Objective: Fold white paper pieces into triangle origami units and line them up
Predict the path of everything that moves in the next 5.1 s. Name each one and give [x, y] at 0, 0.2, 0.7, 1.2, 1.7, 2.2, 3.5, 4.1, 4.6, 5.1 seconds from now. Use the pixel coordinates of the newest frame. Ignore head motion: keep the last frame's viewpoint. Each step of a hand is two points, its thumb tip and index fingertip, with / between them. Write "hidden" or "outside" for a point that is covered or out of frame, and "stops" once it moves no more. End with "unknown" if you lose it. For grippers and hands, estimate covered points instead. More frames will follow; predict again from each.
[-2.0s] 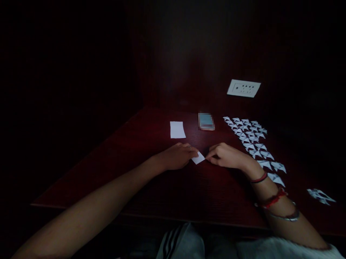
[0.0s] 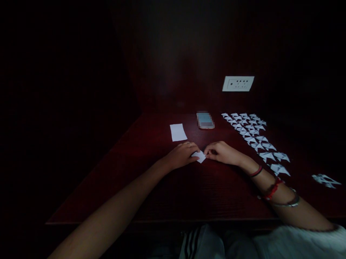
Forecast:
left hand: [200, 159]/[201, 153] [199, 161]/[203, 155] [199, 160]/[201, 153] [200, 159]/[201, 154] [199, 159]/[198, 156] [200, 159]/[201, 153] [200, 156]/[200, 153] [194, 162]/[203, 161] [191, 162]/[204, 161] [190, 161]/[202, 160]
right hand: [207, 156]/[204, 157] [207, 154]/[204, 154] [206, 155]/[206, 153] [206, 155]/[205, 153] [206, 155]/[205, 153] [206, 155]/[206, 153] [204, 154]/[203, 150] [205, 159]/[203, 158] [206, 161]/[204, 160] [207, 160]/[203, 163]

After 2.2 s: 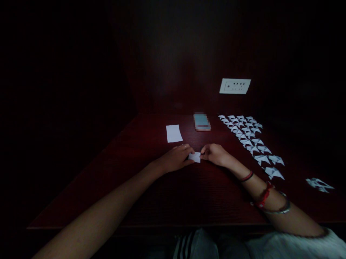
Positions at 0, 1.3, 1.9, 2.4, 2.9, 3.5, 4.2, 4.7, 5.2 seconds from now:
left hand: [194, 162]/[195, 155] [195, 158]/[195, 156] [188, 165]/[198, 164] [184, 164]/[199, 163] [184, 164]/[196, 163] [187, 164]/[196, 160] [185, 164]/[197, 160] [185, 164]/[196, 161] [184, 162]/[198, 157]
right hand: [201, 158]/[201, 156] [199, 156]/[198, 152] [199, 161]/[197, 161] [200, 163]/[198, 163] [201, 162]/[197, 166] [204, 163]/[200, 168] [203, 160]/[196, 163] [205, 163]/[200, 166] [206, 161]/[199, 162]

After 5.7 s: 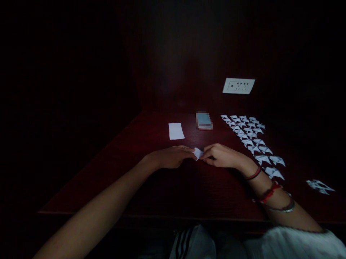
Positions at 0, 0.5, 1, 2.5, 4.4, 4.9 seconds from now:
left hand: [183, 158]/[198, 160] [180, 159]/[196, 163] [184, 152]/[191, 157] [192, 156]/[195, 156] [193, 163]/[197, 163] [188, 163]/[197, 162]

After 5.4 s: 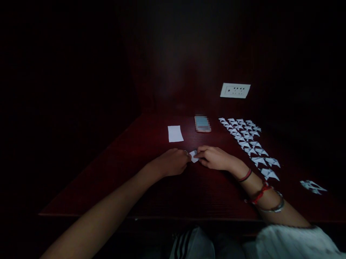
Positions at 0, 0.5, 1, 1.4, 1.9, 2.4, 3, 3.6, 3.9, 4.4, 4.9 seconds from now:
right hand: [202, 160]/[195, 159] [202, 160]/[196, 160] [202, 159]/[196, 159] [203, 156]/[197, 152] [202, 155]/[198, 156] [201, 153]/[200, 155] stops

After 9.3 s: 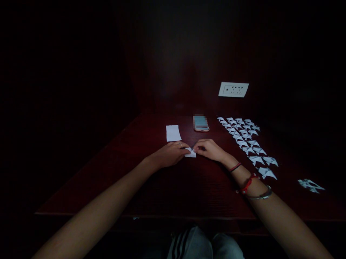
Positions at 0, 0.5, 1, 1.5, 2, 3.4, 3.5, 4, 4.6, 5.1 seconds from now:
left hand: [185, 155]/[192, 154] [185, 158]/[194, 156] [185, 158]/[194, 155] [184, 161]/[195, 156] [184, 162]/[196, 158] [187, 162]/[194, 158] [187, 161]/[194, 159] [188, 161]/[196, 159] [187, 162]/[196, 158] [180, 157]/[195, 161]
right hand: [197, 151]/[194, 152] [199, 153]/[195, 155] [199, 156]/[194, 159] [197, 156]/[193, 157] [197, 157]/[193, 158] [203, 156]/[197, 157] [203, 155]/[195, 154] [201, 159]/[194, 160] [199, 157]/[195, 158] [199, 153]/[196, 149]

